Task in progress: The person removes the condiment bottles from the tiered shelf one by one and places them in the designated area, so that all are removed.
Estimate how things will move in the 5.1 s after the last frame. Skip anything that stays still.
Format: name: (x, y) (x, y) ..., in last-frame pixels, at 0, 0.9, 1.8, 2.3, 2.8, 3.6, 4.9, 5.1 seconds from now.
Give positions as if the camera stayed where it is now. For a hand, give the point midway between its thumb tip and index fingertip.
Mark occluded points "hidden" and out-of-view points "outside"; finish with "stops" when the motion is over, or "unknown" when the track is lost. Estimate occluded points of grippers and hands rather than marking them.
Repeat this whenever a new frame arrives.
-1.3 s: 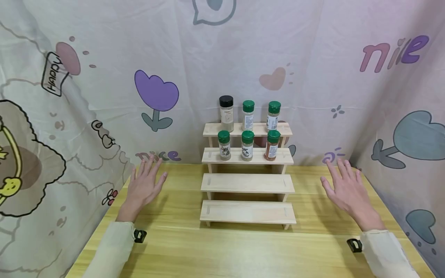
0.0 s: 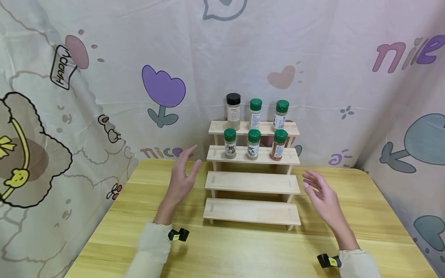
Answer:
green-capped spice jar with dark spice: (230, 144) (230, 144) (230, 144) (230, 144) (223, 145) (197, 160) (194, 170) (194, 171)
left hand: (193, 154) (217, 140) (225, 133) (225, 134) (218, 135) (189, 153) (186, 164) (187, 165)
right hand: (303, 178) (292, 184) stops

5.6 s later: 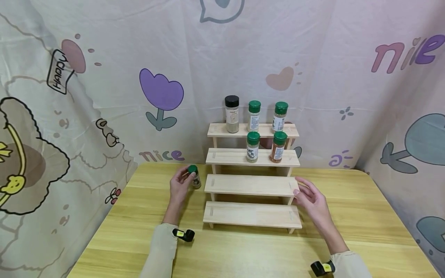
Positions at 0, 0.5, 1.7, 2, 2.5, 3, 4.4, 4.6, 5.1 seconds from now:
green-capped spice jar with pale spice: (252, 147) (252, 147) (252, 147) (252, 147) (252, 147) (252, 147) (250, 148) (244, 150) (225, 157)
left hand: (187, 171) (187, 171) (196, 161) (211, 160) (229, 148) (242, 140) (248, 138) (242, 139) (222, 146)

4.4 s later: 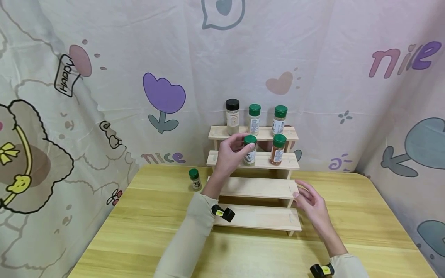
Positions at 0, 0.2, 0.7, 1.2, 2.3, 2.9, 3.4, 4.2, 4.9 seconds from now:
green-capped spice jar with pale spice: (250, 150) (244, 152) (226, 158) (208, 167) (187, 173) (180, 174) (179, 178) stops
left hand: (248, 140) (242, 141) (222, 148) (202, 158) (179, 164) (172, 167) (171, 171) (173, 174) (170, 167)

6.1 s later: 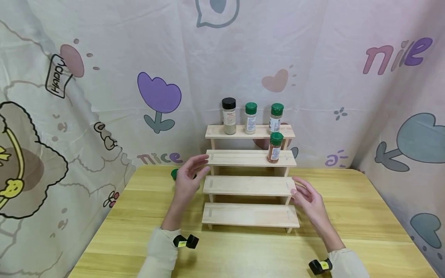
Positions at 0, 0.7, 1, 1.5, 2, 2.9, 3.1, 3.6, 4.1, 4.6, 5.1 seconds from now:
green-capped spice jar with red spice: (275, 148) (275, 148) (275, 148) (275, 148) (275, 147) (271, 151) (268, 154) (252, 162) (235, 172) (222, 180) (201, 174)
left hand: (203, 163) (236, 154) (250, 150) (265, 142) (274, 138) (272, 141) (268, 143) (251, 153) (232, 163) (218, 171) (196, 166)

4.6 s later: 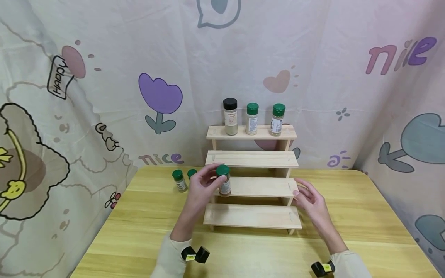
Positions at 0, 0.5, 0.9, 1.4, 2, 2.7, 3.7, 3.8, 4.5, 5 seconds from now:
green-capped spice jar with red spice: (224, 181) (203, 175) (183, 171) (164, 171) (160, 175) (165, 179) stops
left hand: (220, 172) (198, 167) (175, 164) (153, 162) (149, 169) (155, 172) (152, 172) (151, 170) (156, 163) (167, 162)

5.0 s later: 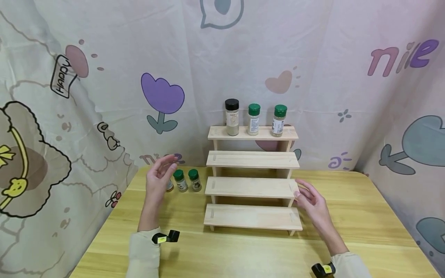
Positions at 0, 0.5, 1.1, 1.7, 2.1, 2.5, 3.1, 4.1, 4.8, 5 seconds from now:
tall black-capped spice jar: (232, 117) (232, 117) (232, 117) (232, 117) (232, 117) (233, 117) (233, 119) (216, 142) (198, 162) (195, 168)
left hand: (168, 161) (186, 150) (204, 131) (218, 110) (225, 101) (229, 101) (229, 103) (210, 128) (190, 151) (186, 157)

